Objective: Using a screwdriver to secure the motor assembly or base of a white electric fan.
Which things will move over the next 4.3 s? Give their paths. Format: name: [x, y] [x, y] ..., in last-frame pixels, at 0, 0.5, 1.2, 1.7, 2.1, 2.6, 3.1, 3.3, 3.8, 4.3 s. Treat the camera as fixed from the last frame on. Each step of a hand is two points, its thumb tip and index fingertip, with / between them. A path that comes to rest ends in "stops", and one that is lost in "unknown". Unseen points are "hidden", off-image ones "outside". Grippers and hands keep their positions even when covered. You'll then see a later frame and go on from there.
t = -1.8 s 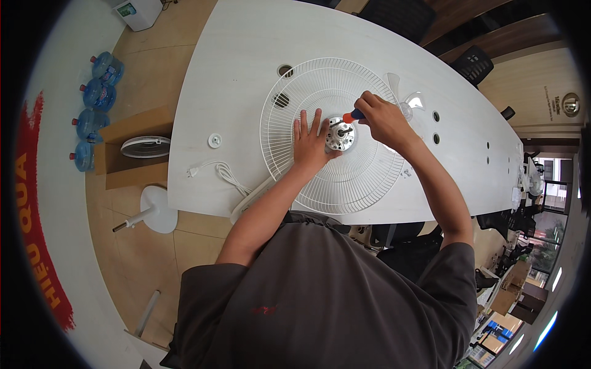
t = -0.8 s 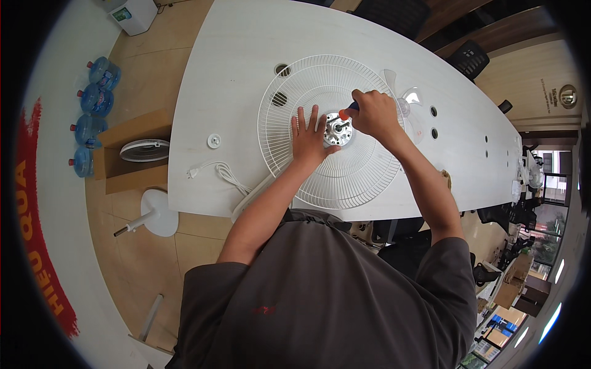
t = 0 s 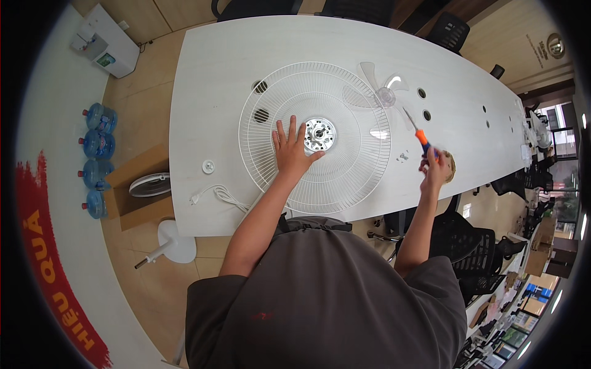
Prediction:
orange and blue screwdriver: [420, 135] [383, 178] hidden hidden hidden [385, 179] stops
white fan body with wire guard: [319, 136] [312, 136] [312, 135] [320, 138] [324, 138] [314, 128] stops
left hand: [323, 155]/[302, 125] [315, 156]/[295, 125] [314, 156]/[295, 125] [252, 200]/[237, 187] [273, 207]/[255, 188] [268, 200]/[251, 182] [271, 204]/[261, 191] [272, 206]/[259, 187] [280, 192]/[264, 169] [278, 191]/[265, 168]
right hand: [428, 147]/[427, 148] [385, 186]/[388, 189] [385, 154]/[380, 156] [379, 159]/[375, 159] [379, 163]/[375, 161] [375, 153]/[372, 150] [376, 150]/[372, 147] [375, 151]/[371, 147] [372, 149]/[371, 144] [370, 158]/[371, 152]

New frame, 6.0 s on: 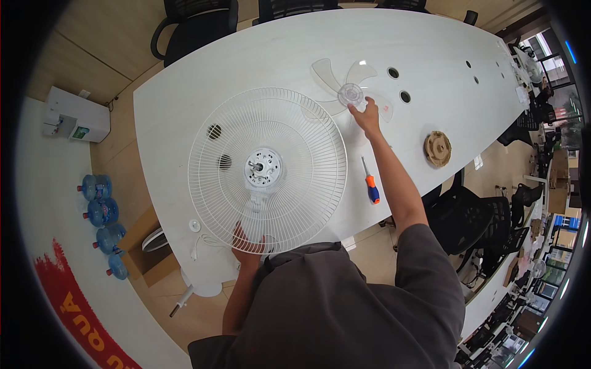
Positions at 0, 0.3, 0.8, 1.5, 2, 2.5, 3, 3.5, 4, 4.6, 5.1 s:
white fan body with wire guard: [264, 169] [267, 176] [269, 172] [280, 158] [279, 159] [266, 170] [271, 171] [276, 167] [273, 159] [275, 159] [274, 166]
clear plastic fan blade: [350, 94] [347, 93] [383, 72] [312, 130] [278, 162] [272, 159] [281, 161] [281, 143] [276, 145] [269, 148] [269, 153]
left hand: [260, 237]/[240, 222] [263, 243]/[243, 228] [265, 240]/[243, 224] [272, 227]/[250, 211] [272, 226]/[250, 210] [242, 218]/[214, 203] [287, 214]/[259, 178] [292, 211]/[261, 170] [286, 198]/[253, 150] [288, 198]/[257, 150] [256, 195]/[243, 180]
right hand: [347, 108]/[365, 100] [335, 100]/[358, 87] [372, 78]/[392, 69] [319, 127]/[312, 104] [279, 176]/[282, 133] [273, 175]/[276, 132] [282, 174]/[285, 133] [275, 159]/[284, 117] [272, 161]/[278, 116] [272, 164]/[264, 121] [277, 169]/[265, 129]

